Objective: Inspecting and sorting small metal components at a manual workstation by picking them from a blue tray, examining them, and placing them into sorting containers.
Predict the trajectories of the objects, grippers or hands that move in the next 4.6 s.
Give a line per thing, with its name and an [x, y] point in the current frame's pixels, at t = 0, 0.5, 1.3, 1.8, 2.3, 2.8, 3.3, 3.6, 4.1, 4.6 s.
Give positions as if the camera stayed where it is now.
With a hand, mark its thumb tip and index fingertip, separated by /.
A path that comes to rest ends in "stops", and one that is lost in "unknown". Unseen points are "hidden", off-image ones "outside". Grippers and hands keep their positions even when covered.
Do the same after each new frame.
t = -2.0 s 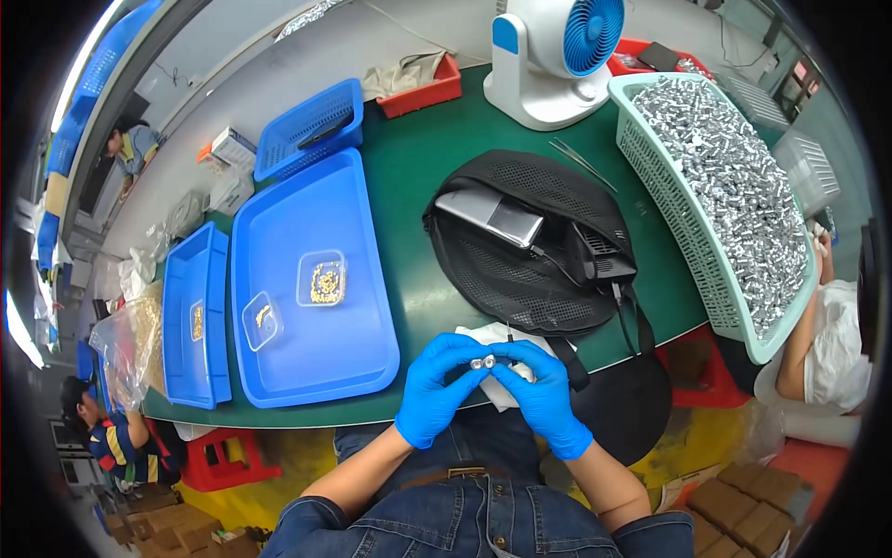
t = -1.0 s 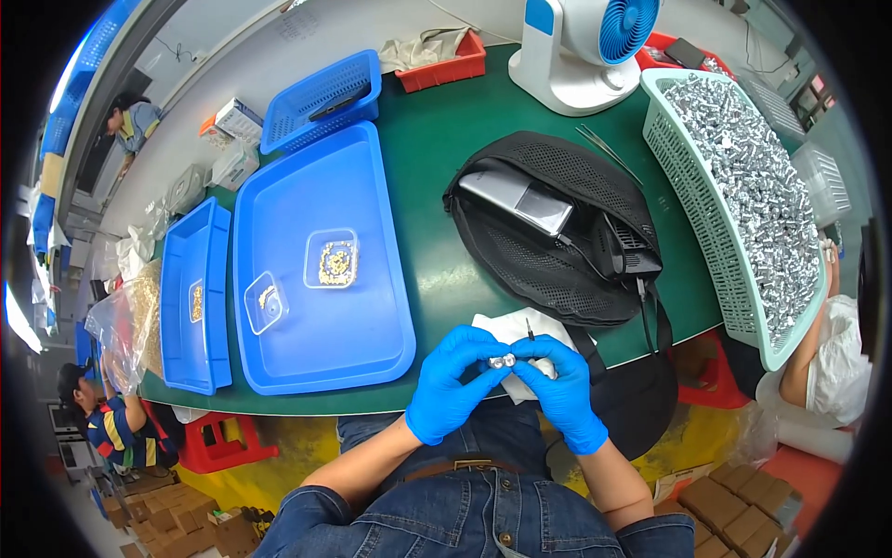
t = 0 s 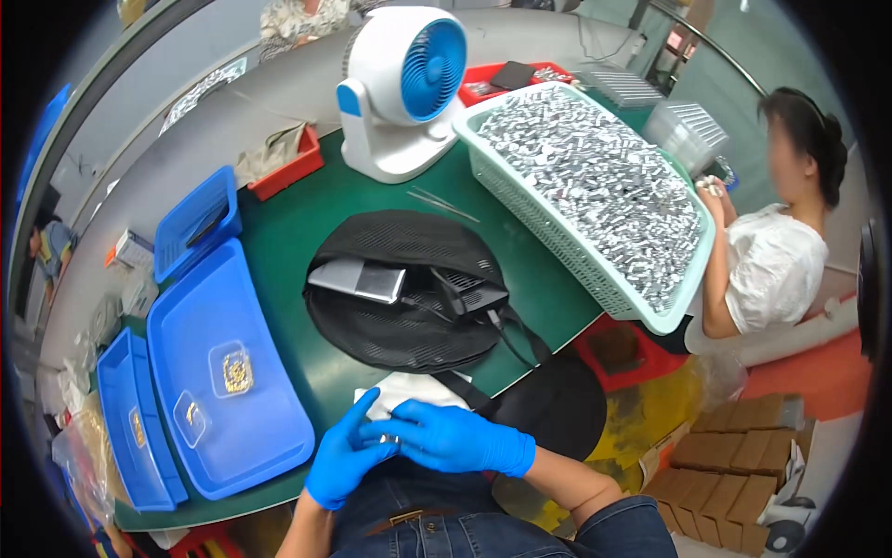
small silver metal parts: [389, 439] [431, 407] hidden hidden hidden hidden hidden hidden hidden hidden
small silver metal parts: hidden hidden [632, 161] [563, 275] [427, 424] [426, 405] [429, 419] stops
thin pick tool with cloth-wrapped handle: hidden hidden hidden [541, 280] [457, 444] [459, 396] [458, 401] stops
left hand: [389, 442]/[378, 397] [427, 431]/[425, 392] [431, 418]/[440, 401] [429, 419]/[426, 389] [422, 428]/[427, 406] [421, 417]/[416, 396] [426, 429]/[425, 409] [423, 430]/[421, 413] stops
right hand: [405, 443]/[381, 421] [441, 419]/[430, 399] [629, 163]/[631, 153] [538, 287]/[531, 266] [435, 422]/[421, 416] [440, 416]/[435, 397] [428, 432]/[434, 408] [435, 426]/[429, 409] unknown

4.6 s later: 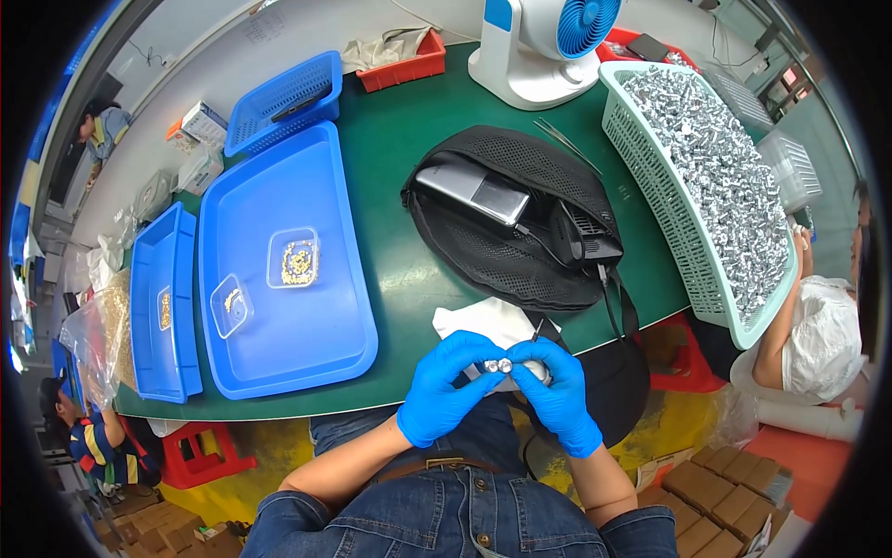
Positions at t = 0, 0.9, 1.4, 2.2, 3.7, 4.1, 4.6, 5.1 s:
small silver metal parts: hidden hidden hidden [743, 185] [502, 338] [496, 349] stops
thin pick tool with cloth-wrapped handle: [537, 354] [532, 349] hidden hidden [543, 337] [529, 345] stops
left hand: [498, 377]/[500, 359] [493, 372]/[494, 329] [498, 376]/[501, 326] [500, 363]/[511, 342] [491, 348]/[495, 325] [490, 362]/[495, 338] [493, 367]/[496, 346] [495, 370]/[500, 349]
right hand: [510, 370]/[510, 357] [503, 369]/[506, 346] [515, 368]/[513, 340] [742, 195]/[747, 174] [512, 347]/[514, 324] [501, 357]/[502, 332] [500, 362]/[502, 343] [505, 358]/[502, 342]

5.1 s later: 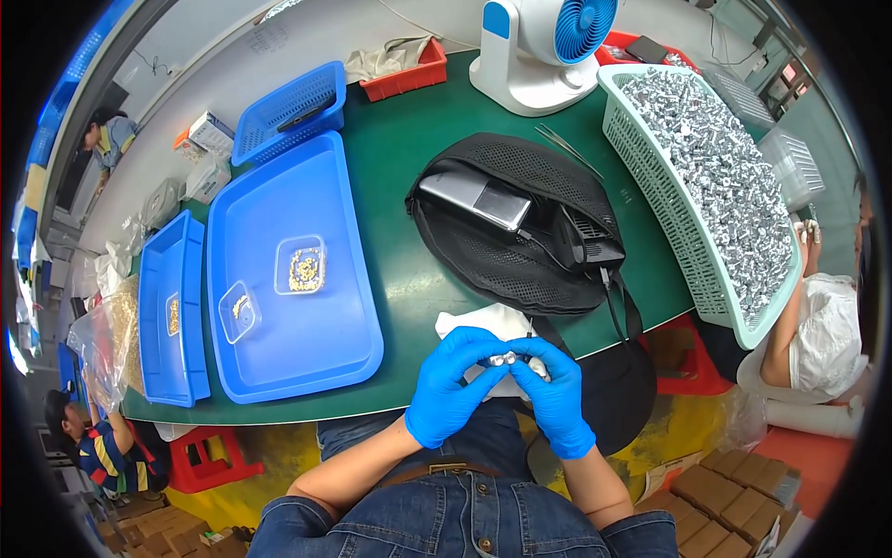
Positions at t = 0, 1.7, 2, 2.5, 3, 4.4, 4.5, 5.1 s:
small silver metal parts: hidden [744, 170] [609, 273] [498, 374] [514, 363] [490, 365] stops
thin pick tool with cloth-wrapped handle: [535, 354] hidden hidden hidden [544, 356] [524, 370] stops
left hand: [501, 374]/[505, 353] [502, 370]/[509, 344] [504, 365]/[513, 352] [487, 365]/[501, 369] [502, 369]/[510, 347] [481, 376]/[488, 348] [480, 375]/[487, 347] [485, 369]/[495, 343]
right hand: [511, 362]/[508, 346] [740, 172]/[747, 162] [618, 279]/[621, 256] [510, 389]/[498, 359] [509, 380]/[518, 353] [501, 376]/[498, 353] stops

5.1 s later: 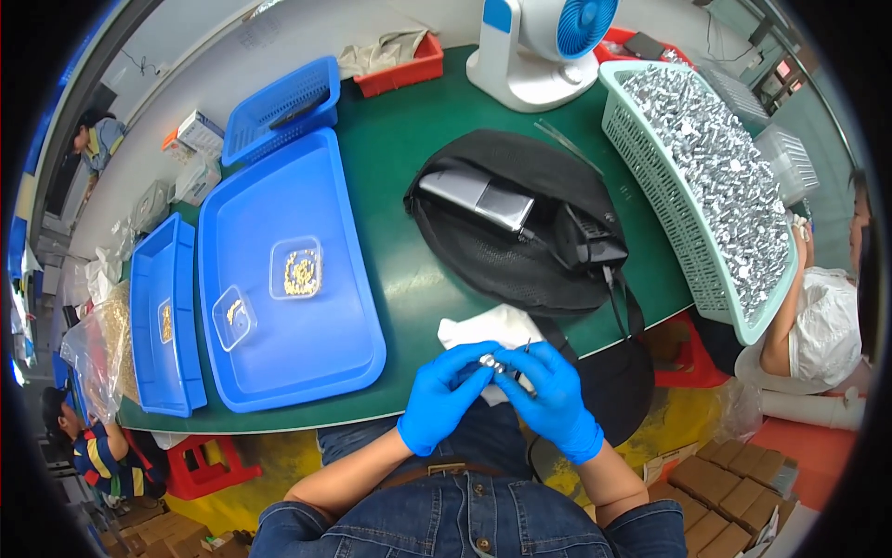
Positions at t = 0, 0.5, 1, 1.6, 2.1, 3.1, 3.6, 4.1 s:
metal tweezers: [567, 145] [567, 145] [567, 145] [561, 231] [506, 353] [496, 359] stops
small silver metal parts: [492, 363] [487, 353] [477, 347] [447, 340] [445, 335] [439, 335] [445, 338] [447, 336]
thin pick tool with cloth-wrapped handle: [527, 367] [540, 360] [581, 321] [634, 262] [575, 370] [556, 367] [532, 357] [531, 355]
left hand: [487, 370]/[496, 344] [482, 355]/[496, 339] [475, 354]/[482, 335] [444, 348]/[449, 328] [443, 346]/[443, 322] [434, 344]/[437, 322] [440, 350]/[444, 328] [441, 347]/[447, 327]
right hand: [499, 378]/[499, 355] [511, 369]/[512, 348] [606, 163]/[607, 155] [605, 256]/[604, 243] [559, 373]/[546, 358] [550, 389]/[536, 372] [528, 389]/[519, 359] [528, 383]/[517, 363]

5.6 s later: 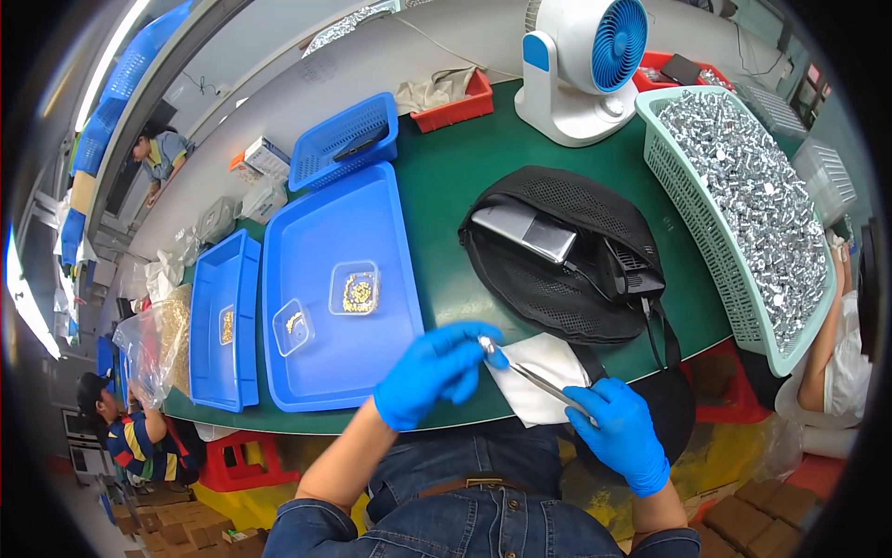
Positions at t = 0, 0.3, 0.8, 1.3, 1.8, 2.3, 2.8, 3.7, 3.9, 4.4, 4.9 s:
metal tweezers: [548, 388] [561, 382] [546, 395] [540, 395] [552, 387] [536, 387] [528, 389] [534, 384] [532, 385] [529, 369] [517, 384]
small silver metal parts: [486, 345] [499, 370] [497, 371] [500, 373] [475, 351] [481, 358] [490, 365] [479, 359] [479, 359] [465, 349] [571, 333]
thin pick tool with cloth-wrapped handle: hidden [614, 411] [609, 420] [591, 422] [613, 428] [597, 422] [578, 422] [592, 415] [592, 415] [576, 403] hidden
left hand: [478, 343]/[492, 330] [494, 372]/[511, 363] [491, 377]/[507, 361] [492, 383]/[505, 363] [469, 360]/[479, 340] [475, 365]/[488, 345] [481, 373]/[493, 352] [469, 358]/[494, 358] [469, 357]/[494, 357] [461, 349]/[481, 350] [496, 377]/[508, 386]
right hand: [574, 412]/[572, 391] [586, 412]/[588, 390] [581, 423]/[581, 404] [569, 422]/[566, 404] [583, 423]/[582, 404] [570, 420]/[568, 400] [559, 417]/[553, 400] [566, 416]/[565, 394] [566, 417]/[563, 394] [555, 391]/[552, 370] [515, 392]/[505, 361]

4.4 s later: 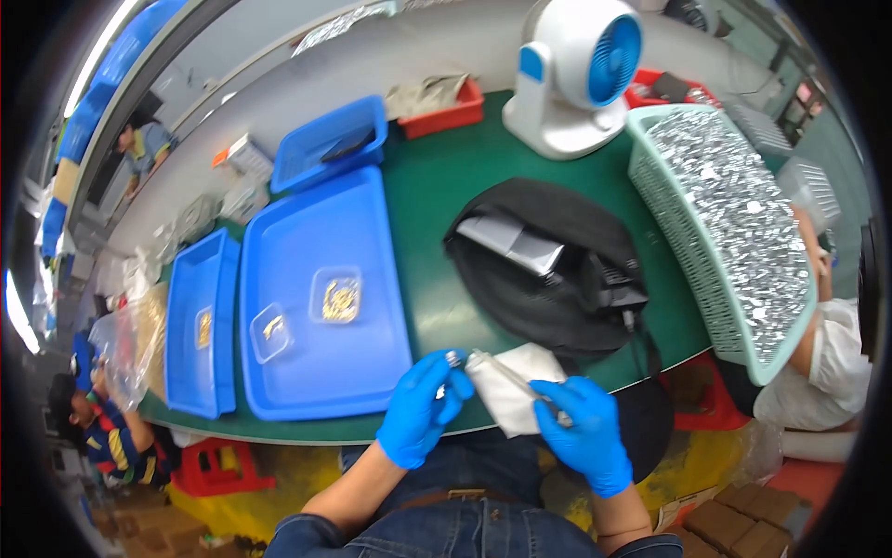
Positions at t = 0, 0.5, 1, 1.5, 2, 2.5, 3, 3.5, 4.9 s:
metal tweezers: [517, 381] [504, 395] [496, 337] [495, 333] [494, 333] [493, 332] [501, 337] [496, 320] [486, 313]
small silver metal parts: [453, 360] [560, 347] [678, 323] [808, 281] [803, 278] [800, 281] [808, 284] hidden hidden
left hand: [449, 360]/[468, 361] [483, 388]/[494, 398] [507, 387]/[515, 391] [509, 391]/[519, 392] [508, 394]/[520, 395] [508, 395]/[519, 396] [513, 398]/[525, 396] [515, 396]/[531, 386] [484, 379]/[490, 368]
right hand: [542, 402]/[540, 382] [503, 404]/[494, 373] [678, 333]/[683, 315] [817, 259]/[815, 256] [817, 259]/[817, 256] [816, 259]/[814, 260] [821, 264]/[815, 266] [827, 264]/[824, 256] [503, 380]/[492, 356]

